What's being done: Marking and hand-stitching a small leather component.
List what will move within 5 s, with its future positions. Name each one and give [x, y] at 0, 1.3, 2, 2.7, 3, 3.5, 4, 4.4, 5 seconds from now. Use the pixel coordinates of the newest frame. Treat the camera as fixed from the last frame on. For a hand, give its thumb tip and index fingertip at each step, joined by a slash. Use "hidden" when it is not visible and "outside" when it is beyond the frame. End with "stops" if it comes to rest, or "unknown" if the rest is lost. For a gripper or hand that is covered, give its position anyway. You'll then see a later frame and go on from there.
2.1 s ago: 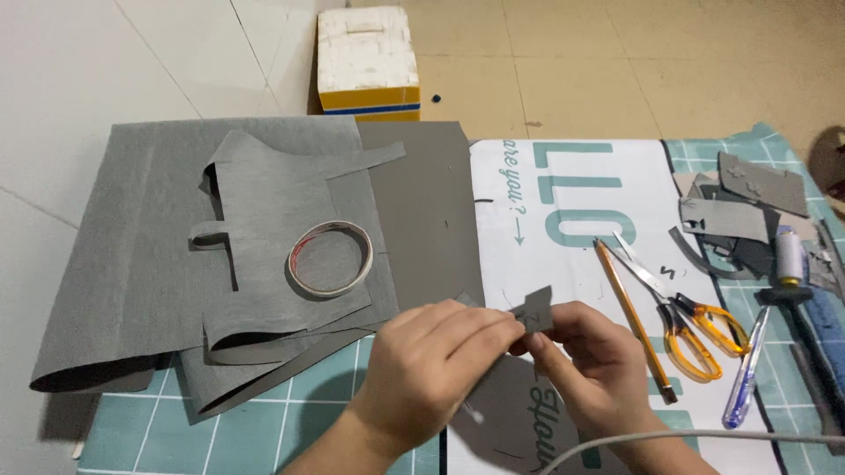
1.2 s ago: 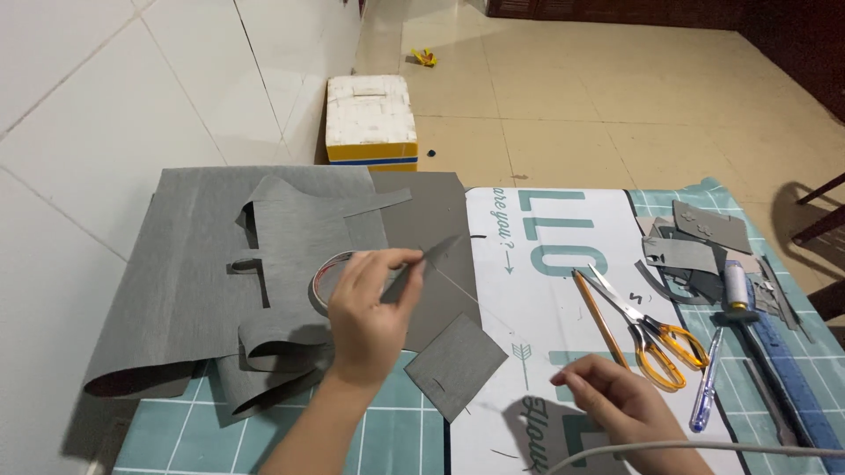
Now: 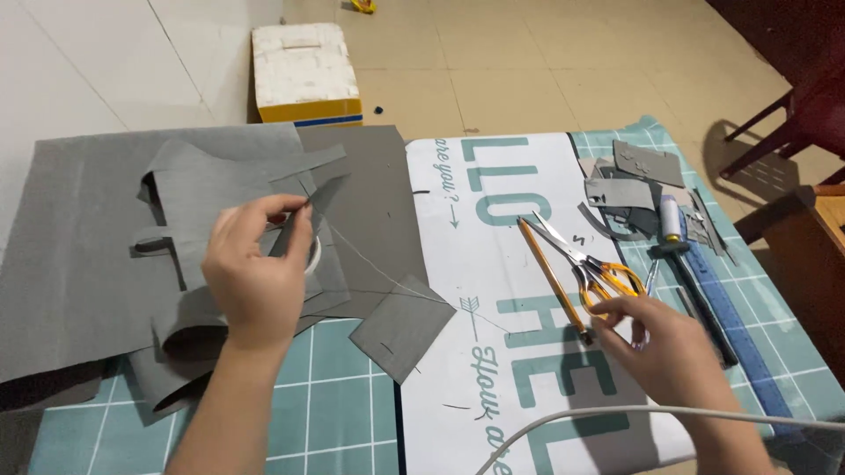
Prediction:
grey leather piece with rabbit cutout: [304, 215] [298, 206] [284, 208] [283, 208] [273, 198] [271, 199] [273, 208] [316, 218] [307, 210]
sewing needle with white thread: [396, 282] [389, 249] [390, 273] [380, 272] [380, 267] [375, 230] [372, 223] [392, 231] [395, 225]
left hand: [303, 215]/[302, 206] [290, 208]/[288, 199] [287, 209]/[282, 198] [285, 206]/[281, 197] [271, 204]/[266, 195] [268, 203]/[262, 192] [280, 204]/[274, 194] [316, 217]/[317, 211] [305, 214]/[303, 207]
right hand: [601, 334]/[596, 314] [557, 324]/[558, 320] [525, 328]/[516, 315] [474, 316]/[473, 310] [513, 307]/[511, 299] [558, 305]/[557, 302] [559, 299]/[560, 295] [587, 309]/[591, 306] [618, 305]/[626, 299]

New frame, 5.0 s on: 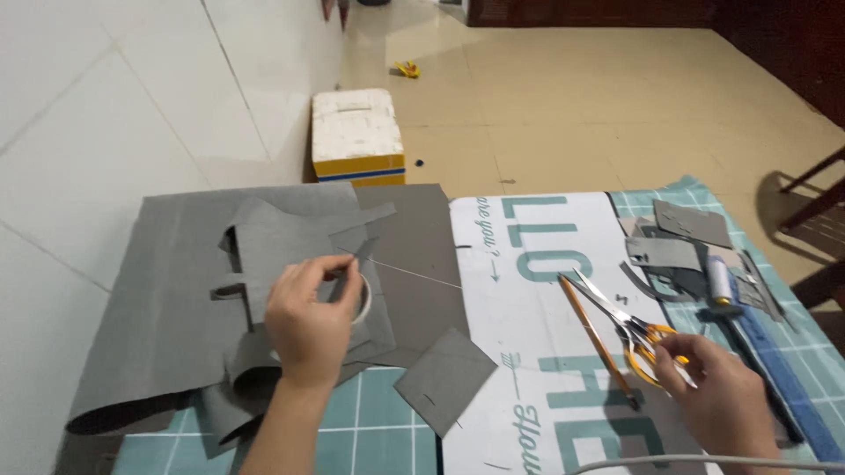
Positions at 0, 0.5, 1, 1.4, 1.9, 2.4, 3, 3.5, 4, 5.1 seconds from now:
grey leather piece with rabbit cutout: [351, 267] [410, 274] [465, 313] [481, 345] [476, 361] [489, 346] [458, 341] [420, 336] [388, 320] [458, 359]
sewing needle with white thread: [429, 277] [442, 339] [476, 317] [503, 300] [528, 313] [549, 323] [491, 339] [578, 278] [640, 243] [497, 329]
left hand: [349, 269]/[348, 264] [394, 289]/[397, 276] [452, 328]/[457, 320] [467, 330]/[473, 335] [462, 348]/[478, 348] [483, 348]/[484, 346] [477, 360]/[462, 343] [425, 310]/[421, 301] [385, 288]/[376, 291] [465, 340]/[465, 337]
right hand: [658, 361]/[666, 355] [666, 316]/[681, 309] [499, 332]/[488, 322] [520, 280]/[512, 275] [834, 229]/[817, 215] [574, 301]/[558, 351] [498, 351]/[528, 321] [610, 273]/[591, 277] [676, 252]/[652, 237] [511, 352]/[511, 335]

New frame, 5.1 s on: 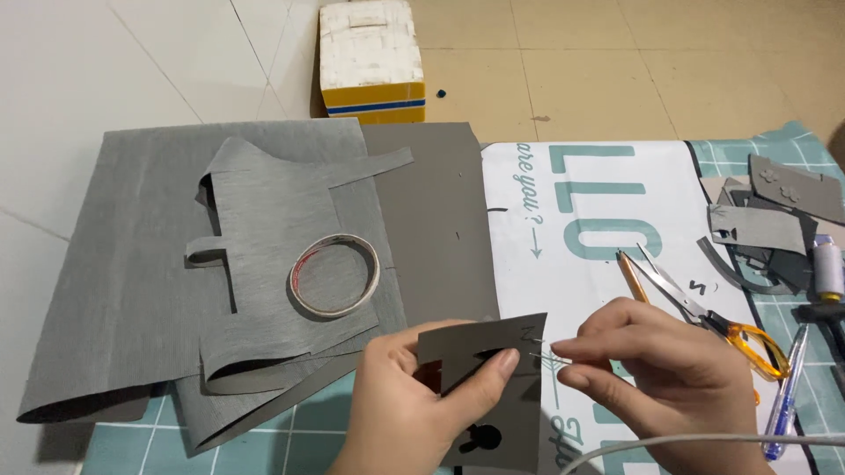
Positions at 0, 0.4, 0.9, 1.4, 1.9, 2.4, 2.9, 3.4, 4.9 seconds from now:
grey leather piece with rabbit cutout: [491, 393] [495, 396] [502, 403] [505, 399] [514, 389] [504, 396] [498, 405] [498, 405] [478, 395]
sewing needle with white thread: [544, 350] [548, 354] [552, 359] [551, 356] [555, 358] [548, 359] [551, 368] [549, 375] [531, 359]
left hand: [503, 370]/[502, 361] [508, 376]/[507, 363] [513, 381]/[517, 368] [513, 377]/[508, 366] [518, 403]/[535, 364] [515, 377]/[516, 365] [514, 378]/[511, 374] [520, 385]/[523, 377] [499, 364]/[499, 354]
right hand: [562, 384]/[564, 361] [570, 392]/[604, 400] [575, 389]/[612, 400] [567, 388]/[602, 394] [568, 379]/[599, 386] [570, 389]/[593, 393] [575, 393]/[583, 388] [565, 392]/[572, 385] [561, 384]/[555, 380]

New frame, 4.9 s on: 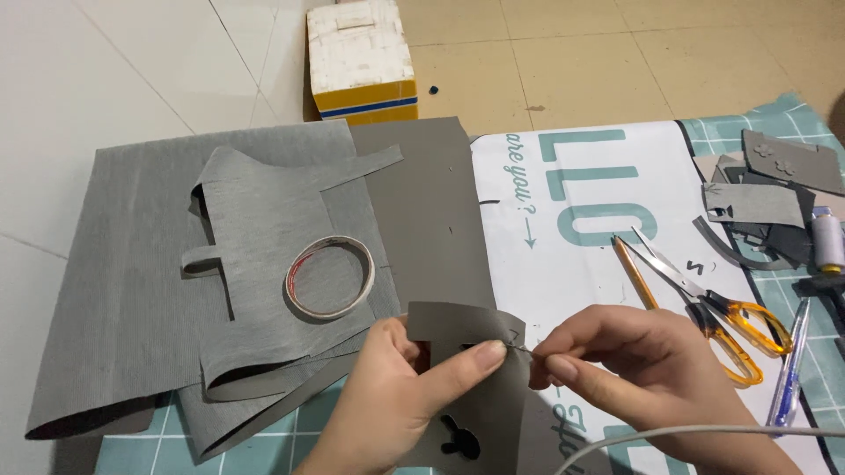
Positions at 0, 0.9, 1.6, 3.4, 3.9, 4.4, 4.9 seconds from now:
grey leather piece with rabbit cutout: [469, 389] [425, 354] [482, 389] [496, 422] [502, 429] [500, 403] [492, 391]
sewing needle with white thread: [523, 350] [498, 302] [514, 341] hidden hidden [555, 338] [543, 335]
left hand: [488, 357]/[490, 347] [433, 312]/[428, 305] [501, 362]/[496, 352] [516, 383]/[504, 375] [520, 393]/[510, 383] [519, 371]/[511, 362] [506, 352]/[509, 349]
right hand: [554, 374]/[548, 369] [611, 280]/[575, 293] [524, 356]/[520, 346] unknown

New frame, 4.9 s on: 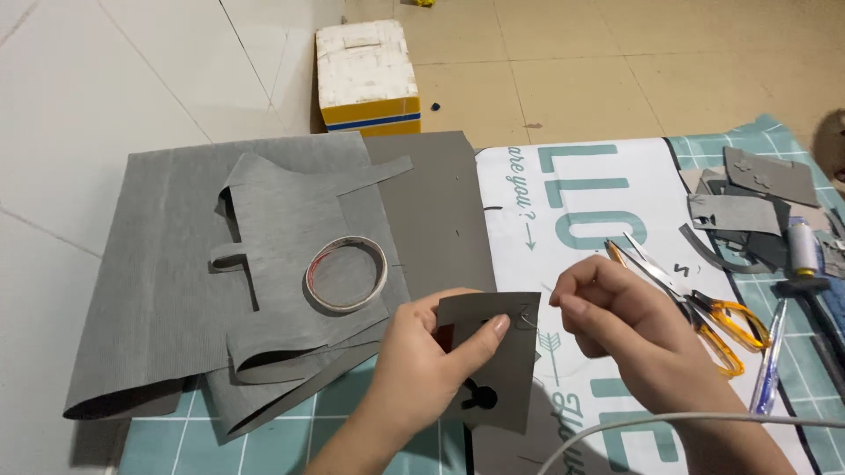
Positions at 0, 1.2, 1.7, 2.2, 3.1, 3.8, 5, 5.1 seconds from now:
left hand: [501, 328]/[504, 327] [501, 325]/[507, 318] [503, 329]/[513, 314] [502, 327]/[508, 316] [496, 327]/[500, 327] [500, 328]/[508, 326] [494, 321]/[502, 310] [494, 326]/[501, 315]
right hand: [573, 306]/[557, 303] [555, 341]/[578, 345] [552, 339]/[575, 343] [545, 340]/[561, 340] [542, 341]/[546, 337] [545, 339]/[547, 336] [552, 334]/[536, 338] [550, 339]/[546, 349]

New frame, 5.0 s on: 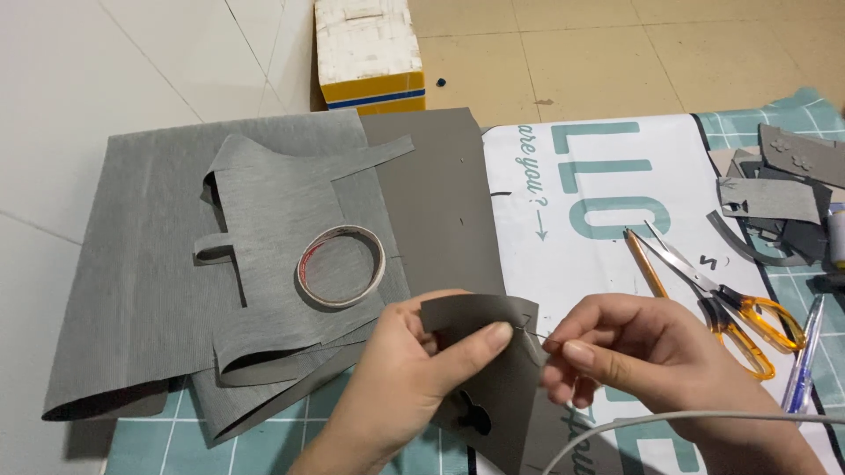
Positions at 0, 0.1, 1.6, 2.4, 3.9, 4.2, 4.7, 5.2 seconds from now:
grey leather piece with rabbit cutout: [486, 377] [491, 382] [490, 385] [492, 394] [461, 336] [467, 348] [456, 331] [437, 305]
sewing needle with white thread: [533, 338] [539, 346] [516, 331] [518, 342] hidden hidden [500, 286] [485, 265]
left hand: [501, 343]/[511, 327] [501, 349]/[510, 333] [503, 349]/[508, 352] [508, 362]/[506, 363] [472, 314]/[470, 309] [480, 319]/[476, 314] [465, 306]/[461, 302] [446, 292]/[444, 281]
right hand: [567, 350]/[549, 353] [565, 357]/[560, 368] [527, 350]/[524, 338] [527, 346]/[532, 354] unknown

